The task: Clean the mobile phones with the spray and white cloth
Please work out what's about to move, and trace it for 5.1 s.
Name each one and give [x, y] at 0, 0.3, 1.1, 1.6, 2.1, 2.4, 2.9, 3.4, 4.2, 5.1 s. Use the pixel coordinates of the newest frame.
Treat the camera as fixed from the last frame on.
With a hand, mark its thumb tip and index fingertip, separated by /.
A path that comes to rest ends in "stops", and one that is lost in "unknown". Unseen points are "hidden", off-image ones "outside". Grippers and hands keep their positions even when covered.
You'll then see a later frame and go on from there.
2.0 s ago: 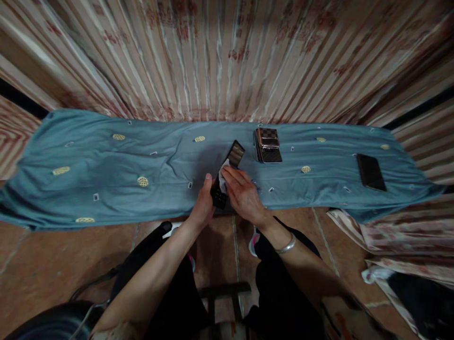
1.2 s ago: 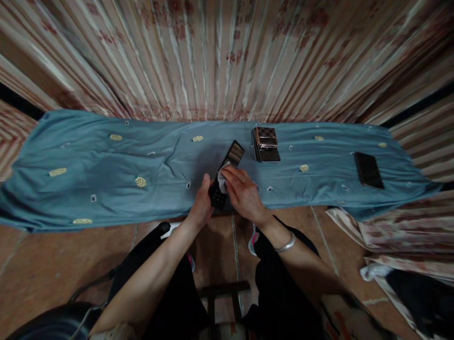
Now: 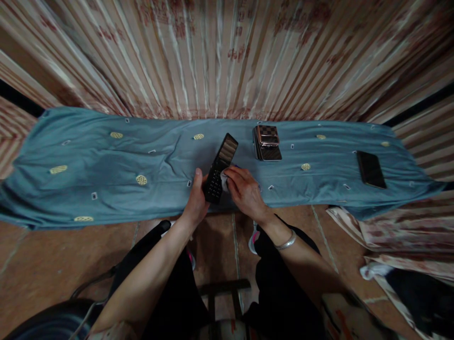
black flip phone: [220, 166] [215, 165] [219, 167] [223, 169] [212, 170] [205, 163] [205, 160] [219, 166] [227, 172] [229, 177]
small white cloth: [224, 178] [219, 182] [215, 187] [211, 185] [209, 196] [211, 191] [213, 189] [225, 178] [229, 174] [224, 178]
left hand: [201, 163]/[224, 169] [194, 163]/[217, 172] [196, 162]/[221, 170] [206, 165]/[219, 181] [199, 163]/[217, 175] [189, 161]/[211, 172] [193, 166]/[210, 167] [208, 168]/[216, 174] [212, 172]/[224, 180] [218, 173]/[228, 183]
right hand: [228, 179]/[219, 173] [223, 183]/[213, 178] [220, 188]/[206, 181] [217, 194]/[202, 186] [211, 197]/[200, 190] [213, 196]/[205, 190] [216, 192]/[207, 182] [227, 180]/[218, 172] [231, 175]/[223, 168] [228, 179]/[216, 172]

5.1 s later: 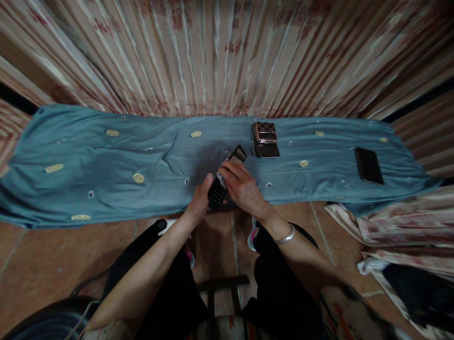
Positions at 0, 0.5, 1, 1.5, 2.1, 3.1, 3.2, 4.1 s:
black flip phone: [226, 175] [226, 174] [221, 170] [212, 165] [219, 166] [229, 178] [230, 179] [232, 181]
small white cloth: [221, 176] [223, 175] [212, 186] [207, 195] [219, 179] [228, 166] [234, 164] [245, 157]
left hand: [215, 170]/[225, 180] [212, 169]/[226, 179] [203, 164]/[222, 175] [192, 164]/[218, 172] [199, 165]/[219, 169] [216, 172]/[230, 181] [217, 172]/[231, 183] [223, 175]/[232, 188]
right hand: [225, 176]/[213, 170] [227, 176]/[215, 170] [216, 188]/[204, 181] [211, 199]/[198, 192] [222, 182]/[212, 175] [232, 168]/[222, 161] [237, 162]/[227, 156] [247, 156]/[239, 149]

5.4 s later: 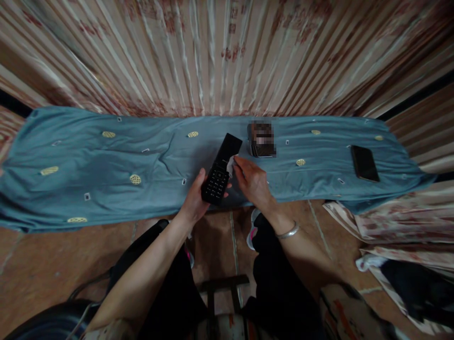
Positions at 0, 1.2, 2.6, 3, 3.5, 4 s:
small white cloth: [231, 165] [226, 168] [223, 175] [215, 180] [218, 177] [222, 174]
left hand: [204, 166]/[224, 170] [214, 168]/[228, 176] [202, 162]/[224, 166] [202, 166]/[224, 169] unknown
right hand: [236, 167]/[228, 158] [229, 170]/[218, 164] [225, 177]/[214, 173] [219, 184]/[207, 180] [222, 183]/[210, 179] [226, 176]/[215, 173]

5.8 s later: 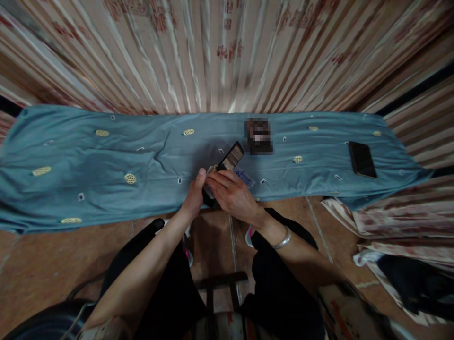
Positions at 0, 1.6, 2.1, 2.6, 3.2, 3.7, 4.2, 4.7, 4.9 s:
black flip phone: [223, 170] hidden [223, 175] [223, 178] [225, 174] [227, 169] [222, 165] [222, 167] [216, 163]
small white cloth: [209, 181] [204, 185] [216, 176] [237, 160] [250, 148] [253, 144] [252, 142] [251, 141] [244, 147]
right hand: [212, 187]/[200, 183] [206, 194]/[195, 188] [219, 176]/[211, 172] [239, 155]/[231, 150] [250, 145]/[248, 144] [252, 145]/[253, 147] unknown

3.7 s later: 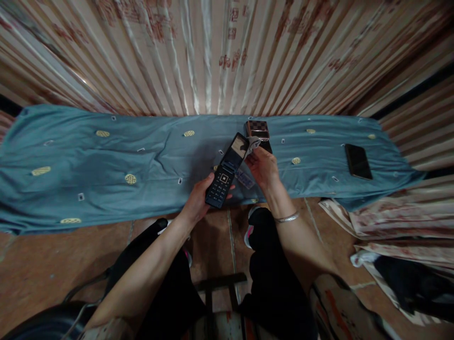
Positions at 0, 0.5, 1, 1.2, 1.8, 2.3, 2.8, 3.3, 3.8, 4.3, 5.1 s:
black flip phone: [227, 170] [223, 166] [222, 168] [216, 164] [205, 159] [196, 156] [194, 159] [193, 159] [192, 157] [205, 158] [207, 161]
small white cloth: [253, 145] [251, 144] [250, 143] [244, 149] [214, 172] [205, 187] [200, 192] [199, 188] [196, 188] [203, 184] [199, 192]
left hand: [215, 171]/[227, 176] [211, 168]/[221, 173] [209, 170]/[220, 174] [204, 168]/[215, 169] [195, 164]/[204, 166] [186, 161]/[194, 166] [183, 164]/[199, 163] [184, 164]/[199, 163] [185, 162]/[199, 160] [193, 166]/[207, 167] [193, 165]/[209, 171]

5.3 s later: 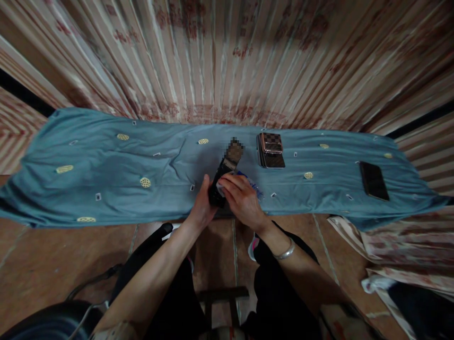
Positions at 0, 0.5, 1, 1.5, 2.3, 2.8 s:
black flip phone: [226, 170] [222, 171] [224, 173] [215, 166] [215, 167] [224, 172]
small white cloth: [221, 186] [214, 191] [219, 181] [206, 191] [217, 184] [221, 179]
left hand: [208, 174]/[224, 179] [205, 172]/[220, 182] [208, 175]/[222, 187] [197, 167]/[217, 180] [203, 172]/[213, 178] [216, 177]/[221, 186]
right hand: [223, 188]/[213, 183] [217, 194]/[206, 187] [222, 183]/[212, 175] [207, 204]/[195, 194] [220, 186]/[211, 180] [225, 178]/[216, 172]

